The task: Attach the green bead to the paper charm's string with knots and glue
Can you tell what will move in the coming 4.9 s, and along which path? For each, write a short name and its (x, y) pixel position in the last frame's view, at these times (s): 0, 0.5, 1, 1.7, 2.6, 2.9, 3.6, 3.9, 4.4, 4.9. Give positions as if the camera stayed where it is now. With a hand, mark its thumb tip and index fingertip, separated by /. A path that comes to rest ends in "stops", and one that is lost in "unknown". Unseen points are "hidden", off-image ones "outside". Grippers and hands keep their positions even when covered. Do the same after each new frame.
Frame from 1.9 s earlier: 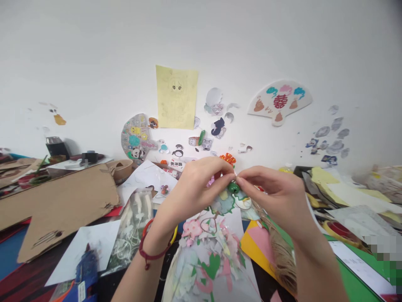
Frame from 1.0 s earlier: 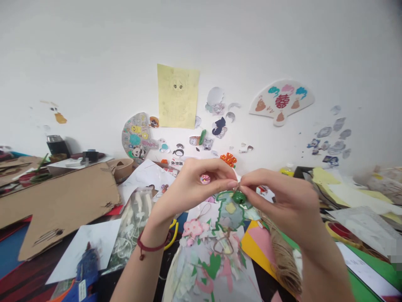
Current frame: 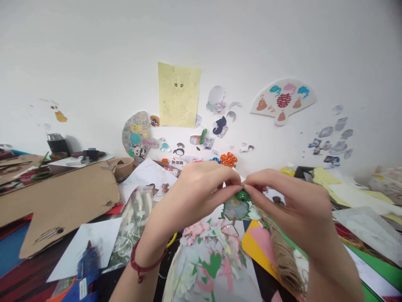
green paper character charm with twine loop: (235, 208) (239, 210) (238, 210) (239, 213) hidden hidden hidden hidden hidden (235, 232)
green bead: (242, 195) (244, 196) (246, 198) (245, 201) (247, 194) (248, 194) (253, 203) (250, 206) (249, 202) (253, 221)
left hand: (240, 186)/(241, 187) (240, 185)/(243, 189) (241, 186)/(242, 192) (246, 192)/(240, 194) (238, 181)/(237, 187) (237, 184)/(240, 190) (235, 189)/(245, 190) (235, 193)/(241, 198) (241, 185)/(247, 193) (250, 212)/(244, 213)
right hand: (249, 185)/(247, 192) (251, 186)/(249, 192) (251, 187)/(251, 194) (250, 189)/(248, 196) (253, 185)/(252, 189) (254, 185)/(251, 188) (269, 199)/(252, 198) (270, 214)/(248, 208) (263, 209)/(249, 202) (264, 202)/(245, 208)

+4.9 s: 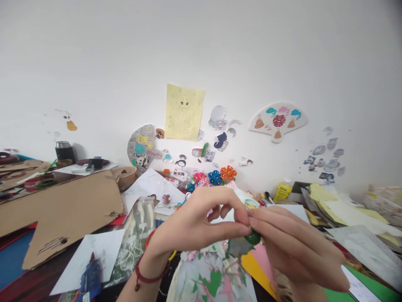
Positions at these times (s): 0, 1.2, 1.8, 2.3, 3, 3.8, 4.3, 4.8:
green paper character charm with twine loop: (239, 246) (243, 238) (240, 223) (239, 219) (238, 214) (245, 218) (238, 212) (253, 183)
green bead: (253, 237) (247, 217) (246, 209) (246, 211) (249, 205) (253, 208) (246, 205) (256, 201)
left hand: (251, 230)/(246, 230) (247, 205)/(242, 211) (238, 199)/(241, 203) (238, 199)/(241, 203) (245, 196)/(248, 192) (243, 197)/(248, 203) (239, 192)/(249, 197) (248, 198)/(248, 196)
right hand: (262, 221)/(247, 226) (262, 211)/(251, 216) (253, 205)/(249, 206) (255, 208)/(248, 210) (259, 202)/(251, 201) (264, 204)/(254, 205) (253, 200)/(247, 196) (267, 196)/(261, 195)

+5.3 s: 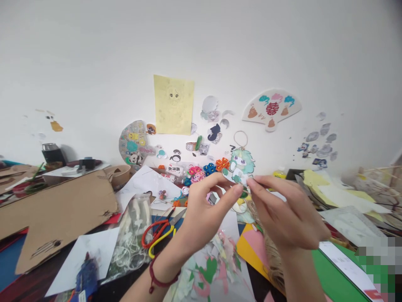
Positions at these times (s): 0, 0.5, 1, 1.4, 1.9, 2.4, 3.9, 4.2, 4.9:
green paper character charm with twine loop: (241, 165) (240, 166) (255, 163) (246, 167) (243, 170) (256, 171) (262, 172) (256, 173) (263, 182)
green bead: (240, 191) (239, 190) (237, 189) (234, 199) (235, 200) (240, 199) (240, 199) (233, 194) (239, 200)
left hand: (243, 186)/(238, 197) (236, 186)/(234, 194) (228, 181)/(230, 178) (224, 184)/(240, 189) (230, 187)/(230, 191) (234, 188)/(236, 194) (233, 189)/(234, 198) (228, 183)/(230, 190) (233, 185)/(233, 194)
right hand: (252, 186)/(248, 183) (242, 181)/(231, 166) (242, 178)/(249, 191) (238, 185)/(243, 197) (234, 185)/(236, 194) (238, 188)/(243, 198) (241, 186)/(244, 197) (230, 203)/(232, 198) (237, 202)/(233, 194)

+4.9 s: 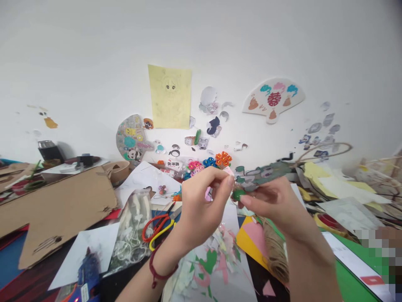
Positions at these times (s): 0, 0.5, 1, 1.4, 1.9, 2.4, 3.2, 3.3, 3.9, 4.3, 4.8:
green paper character charm with twine loop: (264, 174) (260, 180) (228, 157) (234, 166) (242, 168) (235, 165) (220, 166) (222, 169) (226, 169) (238, 175) (243, 198)
green bead: (238, 195) (232, 185) (232, 178) (231, 182) (234, 182) (233, 179) (231, 174) (232, 173) (232, 177) (239, 190) (240, 194)
left hand: (231, 178)/(232, 188) (227, 172)/(226, 184) (226, 172)/(226, 181) (227, 175)/(229, 181) (229, 177)/(232, 182) (229, 176)/(231, 182) (226, 174)/(227, 181) (225, 174)/(226, 179) (227, 173)/(228, 181) (233, 178)/(236, 183) (231, 179)/(234, 187)
right hand: (236, 196)/(232, 188) (236, 180)/(253, 193) (242, 172)/(240, 170) (230, 183)/(232, 179) (237, 179)/(238, 182) (231, 182)/(236, 186) (234, 181)/(235, 183) (235, 181)/(236, 184) (237, 180)/(236, 184) (235, 174)/(232, 166) (237, 184)/(239, 184)

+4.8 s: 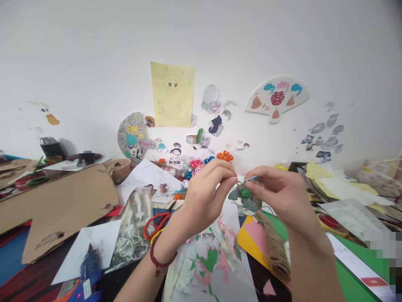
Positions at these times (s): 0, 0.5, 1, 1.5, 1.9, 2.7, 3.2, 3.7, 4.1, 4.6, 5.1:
green paper character charm with twine loop: (247, 197) (251, 194) (248, 190) (240, 194) (240, 190) (239, 176) (239, 175) (239, 182) (231, 196) (228, 207) (229, 205)
green bead: (244, 193) (247, 193) (243, 189) (241, 180) (241, 178) (235, 177) (230, 177) (230, 182) (231, 188) (237, 196) (234, 194)
left hand: (236, 178)/(239, 186) (237, 177)/(238, 183) (238, 182)/(240, 184) (237, 181)/(235, 178) (232, 177)/(233, 176) (235, 182)/(233, 174) (225, 174)/(226, 176) (228, 177)/(226, 178) (227, 177)/(227, 179) (236, 185)/(237, 186) (235, 180)/(236, 185)
right hand: (242, 184)/(243, 183) (248, 182)/(250, 181) (245, 179)/(246, 178) (243, 176)/(239, 171) (245, 177)/(243, 173) (244, 177)/(239, 173) (237, 178)/(230, 172) (234, 172)/(232, 176) (235, 174)/(235, 180) (234, 180)/(233, 188) (236, 179)/(231, 184)

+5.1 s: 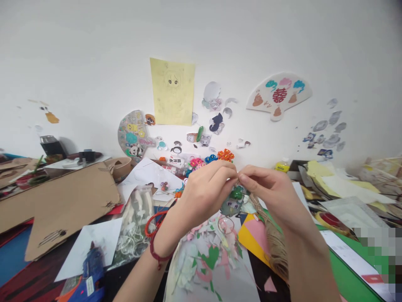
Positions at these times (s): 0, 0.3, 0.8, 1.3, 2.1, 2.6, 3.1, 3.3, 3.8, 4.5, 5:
green paper character charm with twine loop: (232, 204) (234, 205) (232, 203) (228, 204) (226, 205) (229, 205) (231, 204) (232, 205) (235, 205) (238, 210) (235, 211)
green bead: (237, 193) (237, 192) (234, 198) (232, 197) (231, 201) (235, 200) (236, 199) (238, 199) (239, 199) (244, 204) (243, 204)
left hand: (237, 179)/(239, 183) (236, 177)/(238, 181) (238, 184)/(238, 183) (235, 181)/(234, 180) (236, 183)/(231, 186) (241, 186)/(239, 183) (240, 185)/(235, 186) (238, 182)/(237, 182) (237, 183)/(238, 186) (237, 185)/(239, 191) (237, 184)/(238, 192)
right hand: (238, 177)/(233, 182) (237, 180)/(234, 182) (236, 185)/(235, 190) (235, 183)/(231, 188) (233, 188)/(232, 191) (237, 186)/(237, 191) (236, 184)/(238, 193) (238, 181)/(238, 190) (239, 182)/(241, 191) (239, 181)/(240, 192) (241, 180)/(244, 192)

